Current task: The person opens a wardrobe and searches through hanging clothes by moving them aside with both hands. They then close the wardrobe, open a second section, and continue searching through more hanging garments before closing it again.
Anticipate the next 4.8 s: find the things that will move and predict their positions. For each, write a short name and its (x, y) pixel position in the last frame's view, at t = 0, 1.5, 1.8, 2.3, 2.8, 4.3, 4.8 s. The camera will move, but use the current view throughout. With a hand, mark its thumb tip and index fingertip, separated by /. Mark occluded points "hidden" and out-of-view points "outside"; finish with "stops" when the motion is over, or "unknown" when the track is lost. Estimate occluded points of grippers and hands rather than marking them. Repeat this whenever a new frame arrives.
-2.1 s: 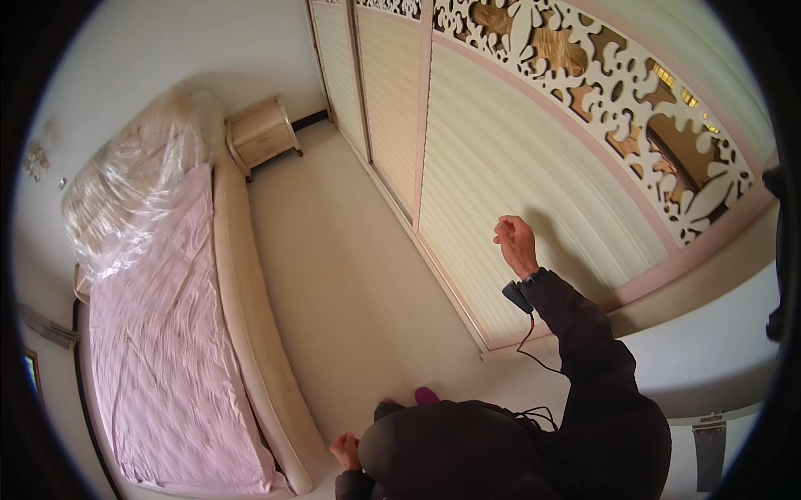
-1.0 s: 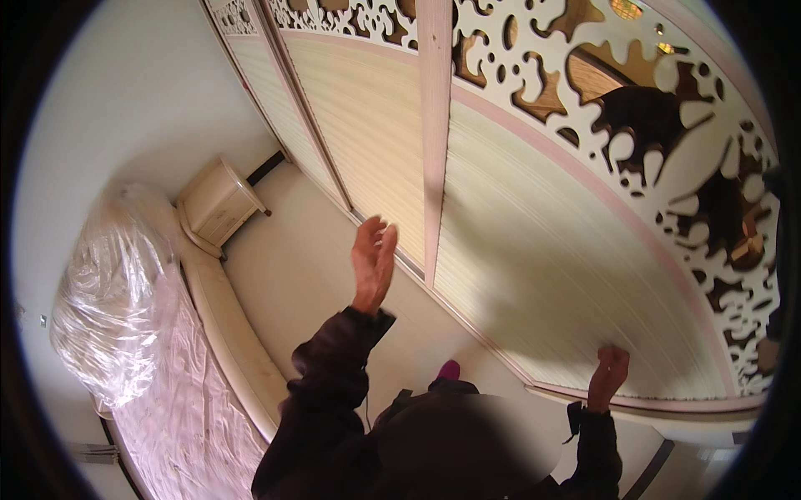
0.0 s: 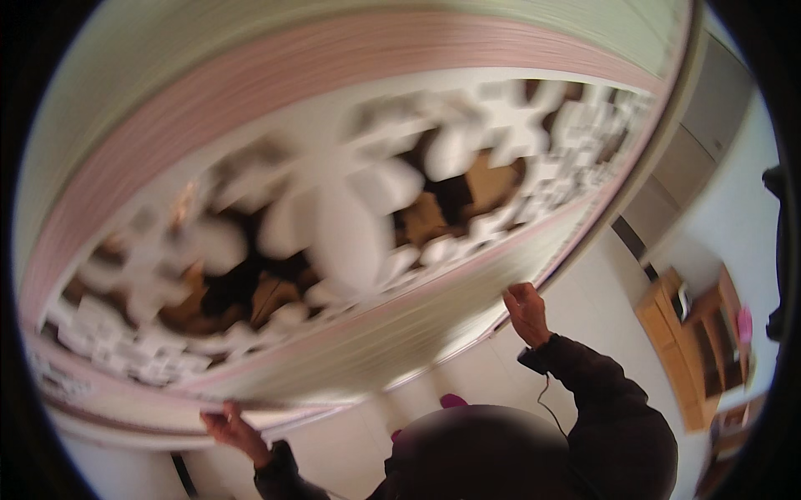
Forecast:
sliding wardrobe door with floral cutout: (338, 225) (234, 333) (231, 336) (243, 328) (263, 314) (302, 323) (304, 311)
left hand: (224, 403)/(213, 398) (349, 373)/(321, 372) (365, 366)/(334, 364) (397, 345)/(360, 348) (417, 314)/(387, 318) (407, 309)/(381, 310) (415, 302)/(394, 301)
right hand: (505, 296)/(512, 291) (403, 358)/(406, 335) (406, 362)/(407, 335) (408, 356)/(402, 332) (396, 233)/(394, 201) unknown

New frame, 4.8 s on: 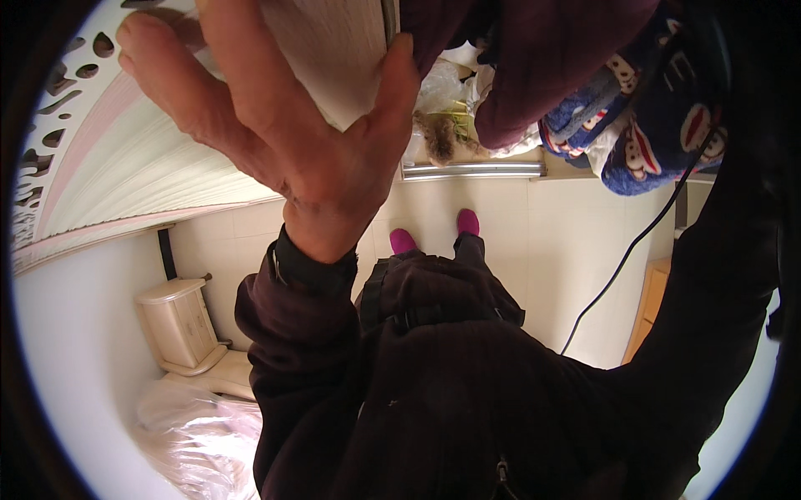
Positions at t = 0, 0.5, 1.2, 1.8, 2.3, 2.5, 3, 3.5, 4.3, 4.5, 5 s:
left hand: (386, 44)/outside (417, 38)/outside unknown

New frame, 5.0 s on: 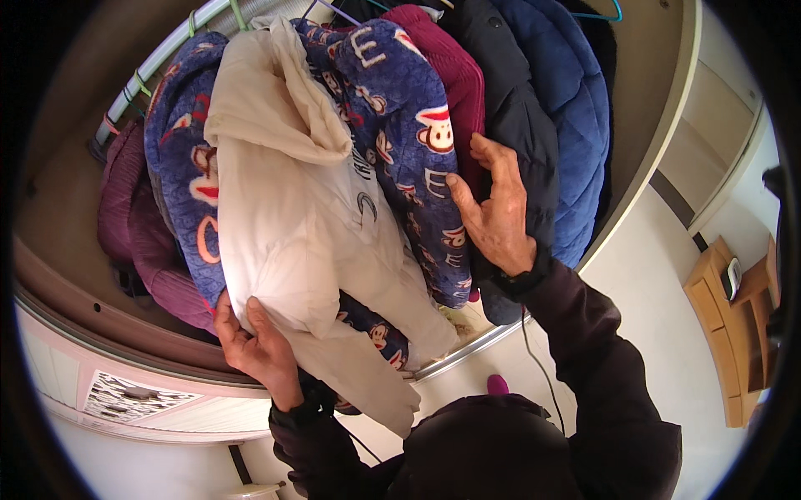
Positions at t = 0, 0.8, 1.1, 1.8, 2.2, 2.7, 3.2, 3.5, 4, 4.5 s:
blue monkey-print hooded jacket: (185, 187) (178, 182) (192, 194) (206, 207) (197, 223) (198, 214) (211, 218) (200, 214) (199, 199) (206, 196)
white hooded jacket: (294, 219) (293, 209) (263, 206) (272, 161) (258, 172) (262, 160) (277, 159) (280, 177) (283, 165) (280, 160)
blue monkey-print pants: (413, 156) (406, 138) (324, 133) (343, 102) (359, 142) (315, 101) (326, 96) (339, 125) (343, 110) (336, 104)
magenta fleece pants: (457, 94) (457, 94) (457, 94) (424, 79) (439, 115) (363, 100) (370, 107) (387, 152) (407, 156) (413, 151)
black puffer jacket: (519, 125) (519, 125) (519, 125) (519, 125) (519, 125) (519, 125) (519, 125) (489, 158) (535, 163) (536, 155)
left hand: (248, 303)/(224, 290) (247, 306)/(225, 293) (264, 311)/(238, 295) (389, 209)/(359, 175) (362, 211)/(334, 184) (376, 218)/(347, 189) (413, 195)/(388, 157) (411, 198)/(387, 159) (405, 196)/(387, 155) (402, 197)/(384, 156)
right hand: (454, 181)/(471, 142) (436, 193)/(440, 174) (330, 246)/(310, 210) (400, 254)/(384, 231) (489, 160)/(506, 128) (372, 242)/(360, 180) (434, 244)/(425, 218) (526, 171)/(554, 108) (596, 119)/(596, 102) (604, 125)/(598, 117)

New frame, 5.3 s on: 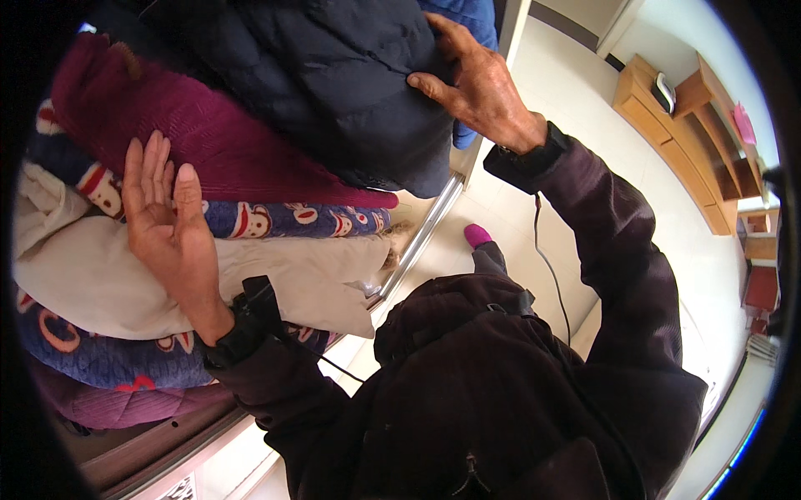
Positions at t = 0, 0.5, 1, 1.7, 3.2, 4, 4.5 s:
blue monkey-print hooded jacket: (106, 356) (51, 341) (46, 326) (48, 326) (34, 334) hidden (31, 328)
white hooded jacket: (138, 275) (78, 255) (63, 248) (60, 236) (46, 251) (49, 248) (53, 248)
blue monkey-print pants: (232, 219) (76, 159) (66, 153) (75, 156) (55, 162) (48, 159) (47, 164)
magenta fleece pants: (200, 131) (102, 97) (72, 107) (77, 102) (54, 112) hidden hidden
black puffer jacket: (338, 81) (208, 98) (172, 130) (137, 126) (80, 111) (63, 145) (61, 150)
blue quilted jacket with crest: (469, 31) (469, 31) (469, 31) (202, 64) (157, 100) (132, 116) (116, 114)
maroon ribbed knit pants: hidden hidden hidden outside outside (227, 22) (229, 26)
left hand: (185, 163)/(142, 140) (189, 175)/(146, 143) (153, 186)/(148, 183) (169, 194)/(154, 185) (249, 116)/(202, 90) (229, 114)/(225, 86) (215, 127)/(219, 94)
right hand: (409, 83)/(419, 18) (317, 213)/(299, 188) (314, 227)/(284, 178) (291, 188)/(253, 111) (330, 80)/(332, 57) (359, 51)/(367, 18) (391, 20)/(389, 19)

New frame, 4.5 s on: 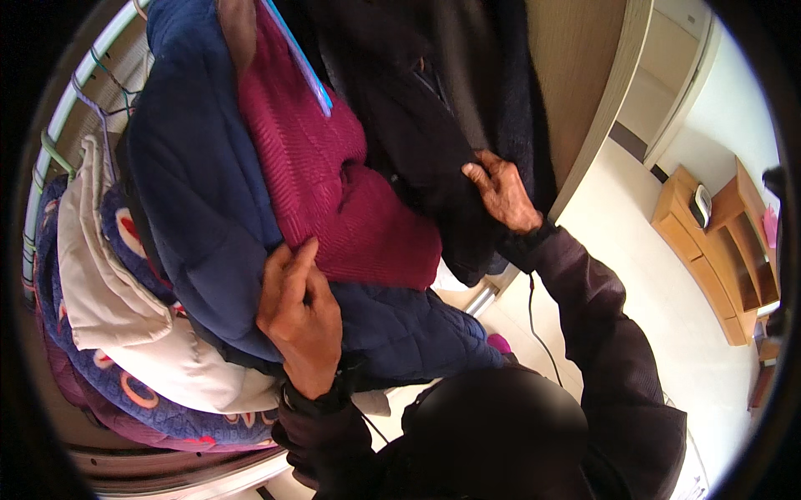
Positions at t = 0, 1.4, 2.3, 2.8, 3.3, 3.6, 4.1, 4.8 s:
white hooded jacket: (138, 319) (141, 319) (131, 319) (137, 318) (128, 329) (121, 320) (136, 327) (132, 321)
black puffer jacket: (144, 219) (174, 248) (160, 258) (186, 307) hidden hidden hidden (188, 281)
blue quilted jacket with crest: (206, 212) (235, 200) (212, 190) (216, 202) (203, 190) (201, 199) (196, 210) (220, 192)
maroon ribbed knit pants: (325, 181) (300, 152) (311, 166) (323, 167) (293, 169) (286, 181) (281, 167) (290, 160)
black trousers: (413, 137) (359, 123) (361, 113) (376, 117) (305, 62) (291, 68) (297, 51) (304, 38)
grey-brown fleece garment: (473, 75) (441, 78) (448, 96) (448, 96) (350, 86) (347, 81) (402, 163) (400, 153)
red striped knit garment: hidden (480, 17) (480, 17) (480, 17) (474, 223) (476, 229) (456, 115) (436, 85)
dark navy fuzzy sweater: (523, 100) (523, 100) (523, 100) (506, 107) (403, 128) (401, 133) (534, 129) (481, 110)
left hand: (302, 264)/(310, 241) (367, 248)/(361, 213) (347, 233)/(338, 223) (366, 228)/(349, 222) (355, 229)/(341, 232) (334, 226)/(329, 240) (333, 224)/(327, 246) (345, 229)/(338, 249)
right hand: (464, 168)/(463, 161) (479, 165)/(519, 120) (372, 315)/(357, 300) (479, 197)/(504, 162) (374, 289)/(362, 259) (378, 305)/(365, 270) (592, 206)/(578, 210) (457, 177)/(485, 136)

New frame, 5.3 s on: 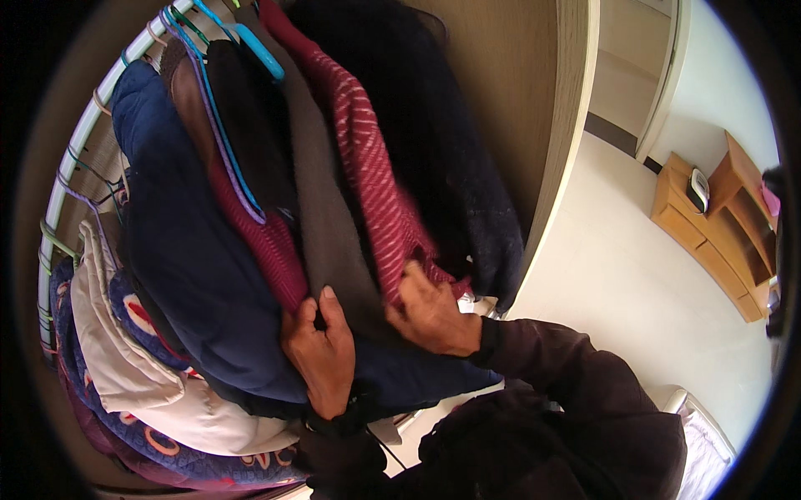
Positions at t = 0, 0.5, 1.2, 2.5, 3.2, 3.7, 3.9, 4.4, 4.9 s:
black puffer jacket: (188, 350) (182, 351) (190, 365) hidden hidden (166, 316) (182, 324) (185, 316) (186, 318)
blue quilted jacket with crest: (206, 275) (207, 275) (199, 278) (202, 277) (177, 292) (195, 268) (212, 262) (210, 256) (220, 260)
maroon ribbed knit pants: (265, 244) (263, 244) (264, 240) (264, 251) (233, 262) (267, 259) (278, 250) (263, 230) (266, 229)
black trousers: (257, 137) (256, 136) (259, 143) (249, 167) (217, 177) (248, 173) (264, 170) (255, 135) (259, 135)
grey-brown fleece garment: (325, 212) (301, 188) (301, 192) (283, 174) (274, 158) (285, 152) (295, 157) (294, 170) (299, 180)
red striped knit garment: (376, 187) (363, 227) (370, 248) (312, 191) (270, 210) (319, 185) (330, 179) (359, 233) (375, 247)
dark navy fuzzy sweater: (444, 150) (444, 150) (444, 143) (382, 202) (385, 198) (368, 151) (380, 143) (420, 137) (490, 161)
left hand: (327, 292)/(325, 306) (331, 291)/(325, 304) (330, 295)/(322, 300) (341, 293)/(321, 300) (309, 304)/(303, 308) (352, 300)/(329, 302) (348, 288)/(337, 300) (328, 292)/(328, 306) (328, 286)/(324, 297)
right hand: (390, 303)/(394, 283) (399, 326)/(389, 300) (462, 220)/(460, 218) (362, 336)/(361, 324) (413, 326)/(448, 241) (360, 236)/(355, 216) (385, 221)/(373, 222) (470, 186)/(466, 182) (602, 180)/(595, 159)

